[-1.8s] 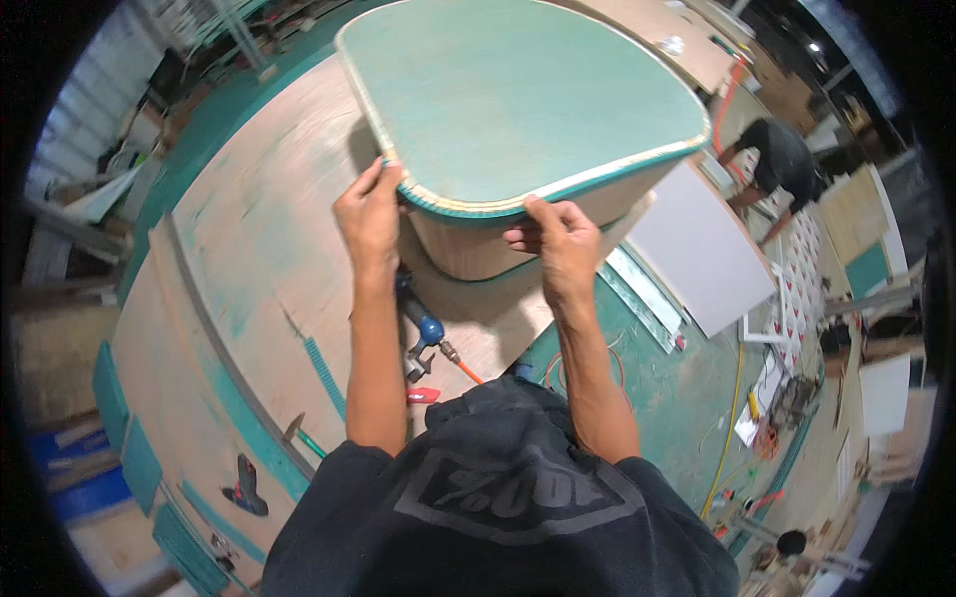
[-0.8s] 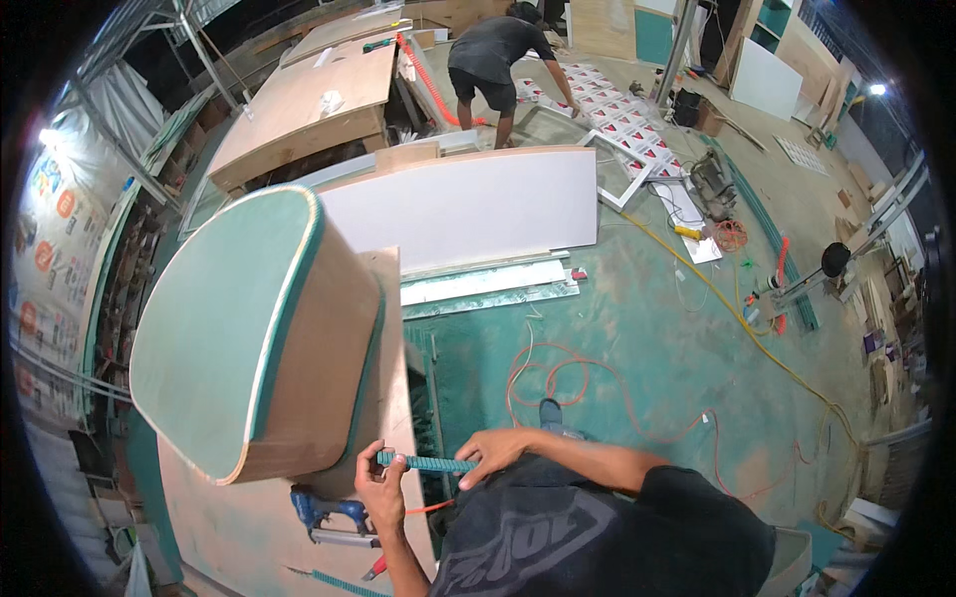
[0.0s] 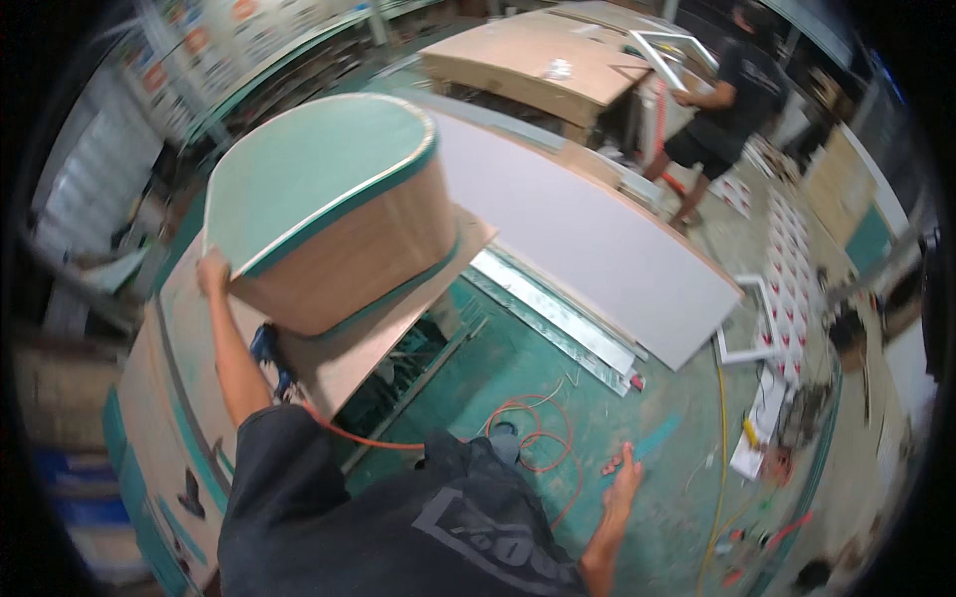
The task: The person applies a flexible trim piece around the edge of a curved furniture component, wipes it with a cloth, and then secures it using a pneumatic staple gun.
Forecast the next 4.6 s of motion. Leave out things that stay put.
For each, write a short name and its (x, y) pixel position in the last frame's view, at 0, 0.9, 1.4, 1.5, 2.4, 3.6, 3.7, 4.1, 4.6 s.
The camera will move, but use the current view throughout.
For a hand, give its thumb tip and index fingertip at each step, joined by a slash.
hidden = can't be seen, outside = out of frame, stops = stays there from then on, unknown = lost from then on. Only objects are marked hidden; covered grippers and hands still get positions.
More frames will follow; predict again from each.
green slotted trim strip: (647, 446) (552, 185) (416, 133) (410, 131) (461, 81) (446, 64) (445, 66) (392, 67) (372, 87)
curved wooden cabinet with green top: (329, 212) (295, 234) (306, 210) (305, 208) (344, 187) (349, 204) (346, 206) (326, 187) (333, 175)
left hand: (213, 249)/(212, 261) (214, 249)/(216, 245) (222, 245)/(229, 238) (219, 249)/(226, 242) (241, 302)/(229, 306) (189, 290)/(189, 301) (190, 305)/(189, 316) (202, 363)/(203, 375) (322, 197)/(318, 207)
right hand: (628, 443)/(622, 449) (534, 177)/(527, 174) (412, 124)/(417, 108) (411, 124)/(415, 109) (439, 80)/(422, 86) (424, 55)/(421, 54) (419, 55)/(417, 53) (377, 55)/(372, 53) (364, 80)/(358, 75)

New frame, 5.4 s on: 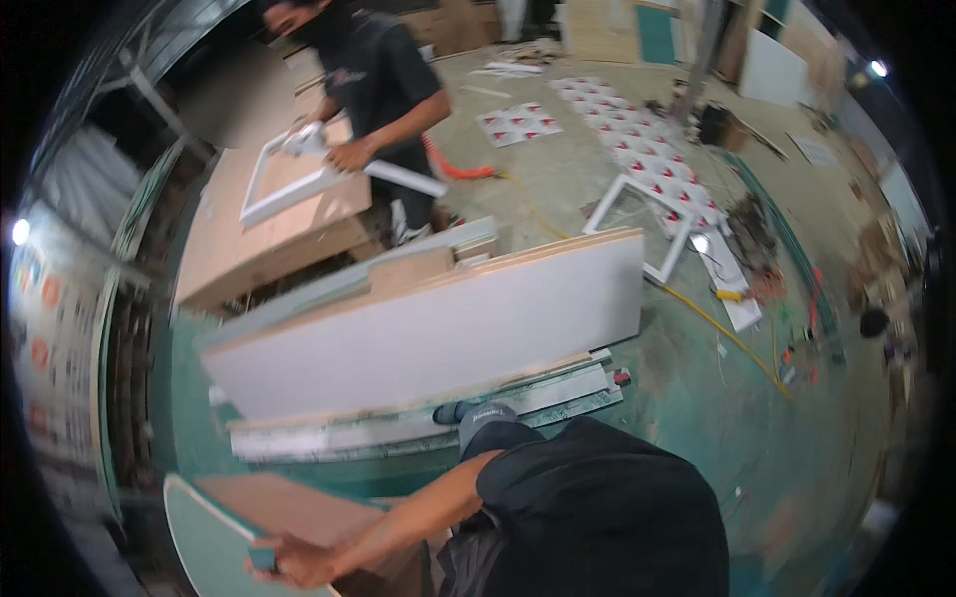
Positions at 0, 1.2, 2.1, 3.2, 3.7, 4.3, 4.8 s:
green slotted trim strip: (263, 560) (252, 509) (203, 541) outside stops
curved wooden cabinet with green top: (284, 534) (319, 592) outside outside outside stops
left hand: (269, 583)/(270, 577) outside outside outside outside outside outside
right hand: (261, 575)/(258, 568) (242, 528)/(242, 531) (208, 565)/(211, 568) (289, 516)/(294, 523) (449, 351)/(454, 347) (451, 369)/(455, 370) (469, 368)/(471, 366)

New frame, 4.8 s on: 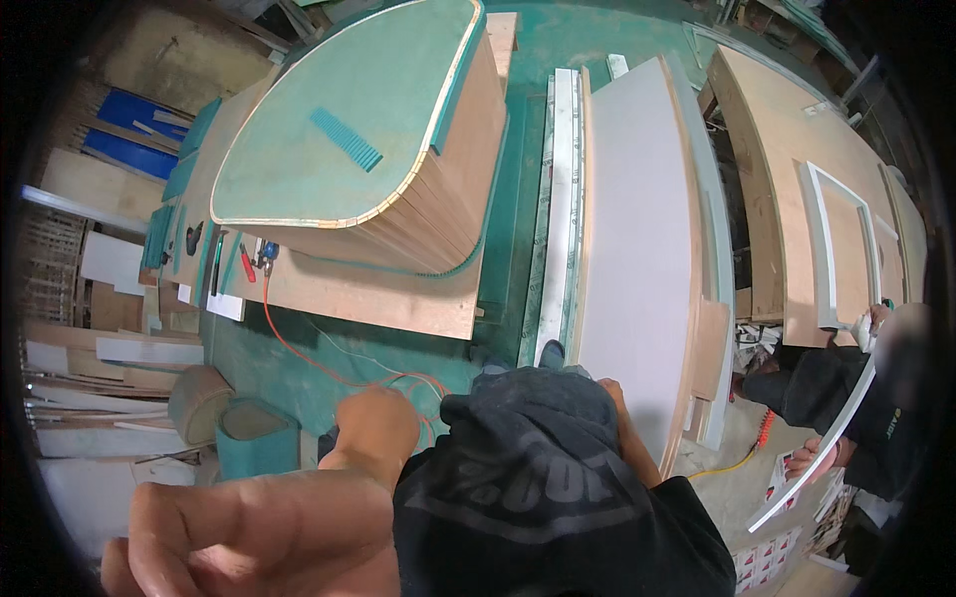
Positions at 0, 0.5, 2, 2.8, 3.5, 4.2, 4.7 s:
green slotted trim strip: (345, 139) (345, 139) (345, 139) (345, 139) (345, 139) (357, 162) (392, 118)
white glue bag: hidden hidden (808, 300) (794, 291) (585, 345) (616, 330) (715, 339)
left hand: outside (191, 397)/(152, 343) (421, 134)/(416, 102) (417, 137)/(405, 108) (441, 120)/(417, 108) (352, 134)/(317, 128) (392, 110)/(392, 102)
right hand: (592, 385)/(594, 385) (595, 384)/(596, 384) (705, 356)/(706, 354) (786, 306)/(793, 288) (588, 344)/(589, 343) (611, 332)/(614, 320) (724, 351)/(733, 339)

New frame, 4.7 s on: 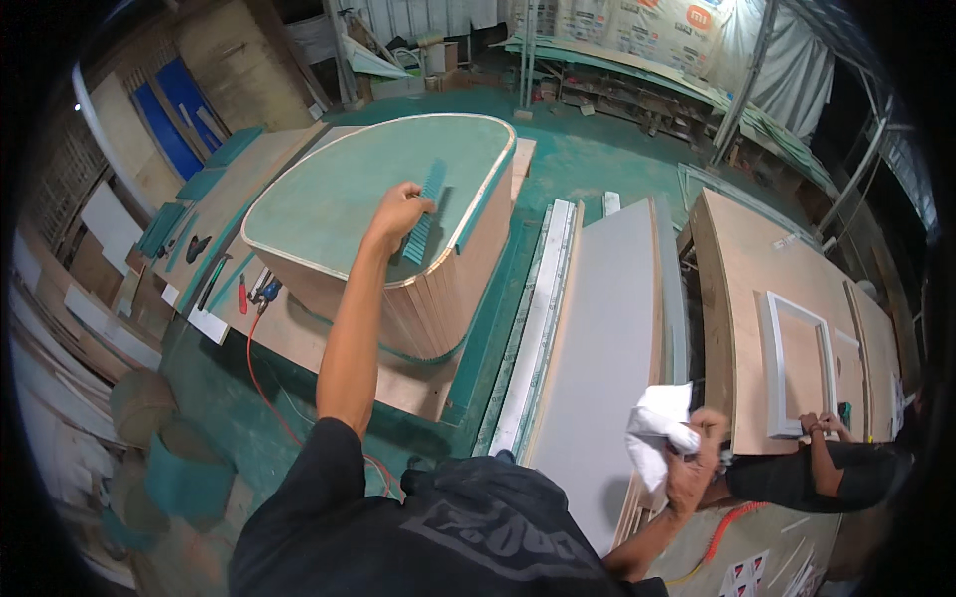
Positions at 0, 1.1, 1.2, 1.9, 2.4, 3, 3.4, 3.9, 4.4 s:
green slotted trim strip: (426, 213) (598, 400) (599, 401) (595, 410) (598, 411) (605, 402) (603, 390) (597, 364) (581, 349)
white glue bag: (660, 431) (664, 417) (666, 417) (650, 432) (640, 446) (646, 439) (630, 446) (611, 452) (602, 457)
left hand: (428, 207)/(428, 200) (623, 371)/(630, 363) (623, 372)/(631, 364) (618, 382)/(627, 375) (623, 380)/(631, 371) (625, 371)/(635, 373) (616, 358)/(629, 367) (607, 324)/(619, 337) (584, 306)/(600, 316)
right hand: (667, 438)/(675, 428) (655, 384)/(648, 376) (658, 384)/(650, 376) (641, 396)/(636, 389) (624, 410)/(628, 394) (629, 402)/(628, 395) (604, 409)/(607, 399) (578, 425)/(578, 413) (562, 437)/(560, 426)

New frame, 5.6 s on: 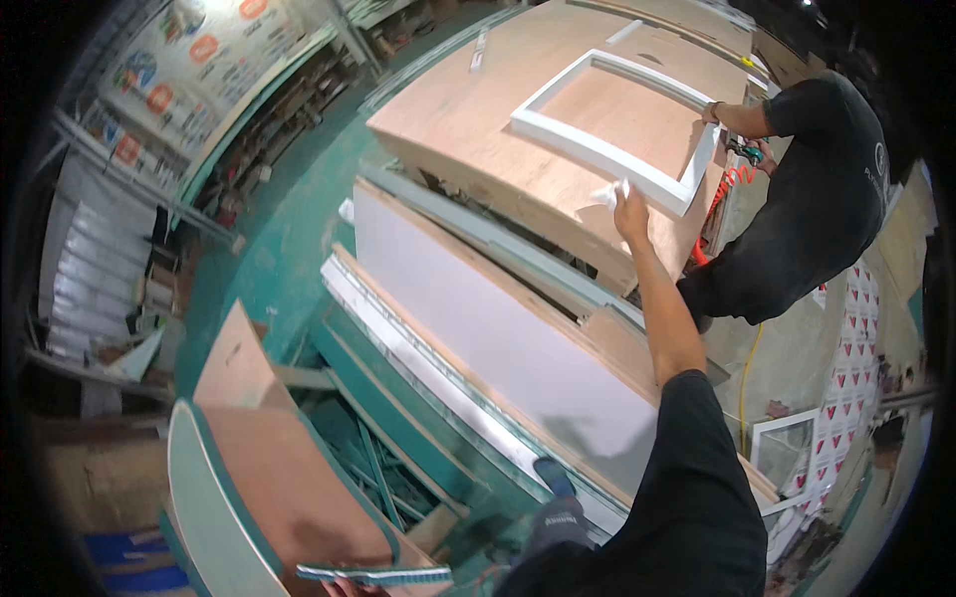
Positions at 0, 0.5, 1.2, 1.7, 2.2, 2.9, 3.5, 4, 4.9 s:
green slotted trim strip: (373, 575) (412, 554) outside outside (352, 596) outside outside outside (314, 596)
white glue bag: (609, 194) (628, 207) (613, 220) stops
left hand: (337, 581)/(327, 568) (378, 555)/(369, 549) outside outside outside outside outside outside outside
right hand: (615, 188)/(630, 178) (612, 223)/(630, 196) (415, 527)/(412, 514) (318, 584)/(327, 573) (315, 584)/(310, 554) (295, 587)/(297, 560) (297, 583)/(296, 558) stops

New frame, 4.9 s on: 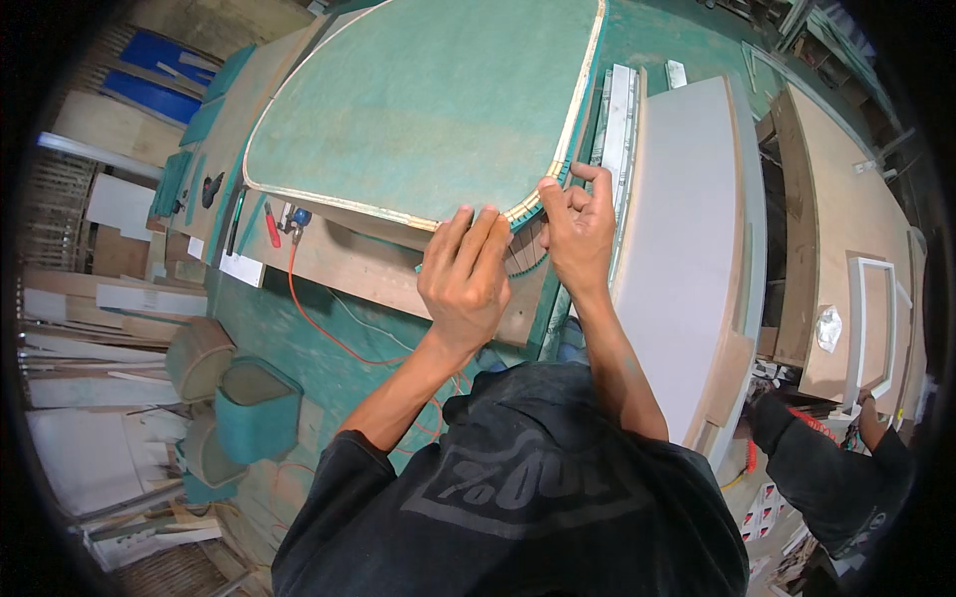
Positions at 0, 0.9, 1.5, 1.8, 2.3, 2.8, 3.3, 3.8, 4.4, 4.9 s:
green slotted trim strip: (521, 218) (513, 249) (566, 257) (611, 281) (625, 261) (549, 255) (468, 251) (542, 202) (451, 292) (455, 295)
blue pneumatic staple gun: (294, 219) (294, 219) (294, 219) (294, 219) (287, 189) (260, 273) (322, 348) (561, 343) (690, 234) (706, 223)
left hand: (501, 238)/(500, 220) (577, 232)/(560, 212) (601, 245)/(601, 211) (624, 284)/(638, 256) (663, 266)/(662, 233) (589, 227)/(576, 198) (541, 208)/(546, 193) (525, 222)/(527, 200) (530, 200)/(526, 181) (520, 203)/(519, 186)
right hand: (546, 179)/(563, 172) (530, 290)/(519, 286) (325, 256)/(341, 239) (325, 199)/(349, 182) (321, 193)/(342, 179) (294, 276)/(298, 257) (364, 363)/(362, 337) (546, 359)/(550, 348) (608, 247)/(598, 239) (608, 245)/(595, 245)

